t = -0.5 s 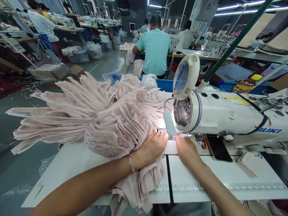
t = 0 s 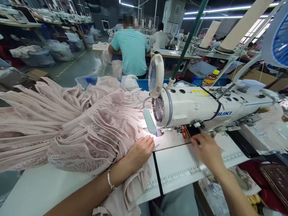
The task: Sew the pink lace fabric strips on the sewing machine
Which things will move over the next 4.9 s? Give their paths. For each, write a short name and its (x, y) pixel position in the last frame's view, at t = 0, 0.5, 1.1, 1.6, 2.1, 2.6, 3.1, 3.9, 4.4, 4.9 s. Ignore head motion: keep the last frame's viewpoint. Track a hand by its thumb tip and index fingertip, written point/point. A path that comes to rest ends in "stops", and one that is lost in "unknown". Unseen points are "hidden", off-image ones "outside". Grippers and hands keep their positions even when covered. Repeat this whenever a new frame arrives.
bundle of pink lace fabric pieces: (92, 131) (92, 128) (97, 129) (99, 132) (98, 131) (98, 131) (100, 130) (98, 132) stops
small pale pink fabric label: hidden (222, 140) (166, 140) (159, 141) (160, 141) (159, 140) (161, 139) (162, 137) (161, 136) (159, 135)
left hand: (150, 145)/(152, 147) (151, 145)/(156, 141) (151, 147)/(155, 140) (151, 146)/(155, 141) (155, 151)/(159, 143) (154, 147)/(159, 141) (158, 147)/(160, 142) (156, 145)/(159, 140) (155, 143)/(159, 139) (151, 142)/(154, 142)
right hand: (192, 138)/(191, 138) (223, 136)/(222, 141) (166, 137)/(165, 135) (165, 139)/(162, 141) (161, 134)/(162, 139) (161, 139)/(157, 139) (167, 138)/(156, 135) (169, 137)/(156, 131) (168, 136)/(155, 131) (167, 137)/(157, 134)

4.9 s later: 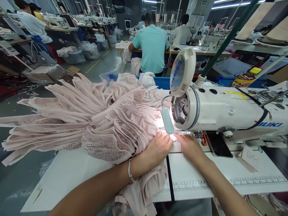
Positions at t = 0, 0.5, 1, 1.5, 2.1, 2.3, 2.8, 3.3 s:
left hand: (165, 142)/(168, 143) (164, 139)/(165, 143) (167, 142)/(167, 145) (166, 142)/(164, 147) (163, 141)/(168, 143) (165, 140)/(170, 141) (168, 141)/(167, 137) (163, 135)/(164, 138)
right hand: (183, 141)/(172, 135) (183, 141)/(172, 137) (184, 141)/(173, 140) (182, 143)/(172, 144) (182, 143)/(172, 144) (182, 142)/(171, 142) (183, 142)/(170, 137) (184, 142)/(172, 135)

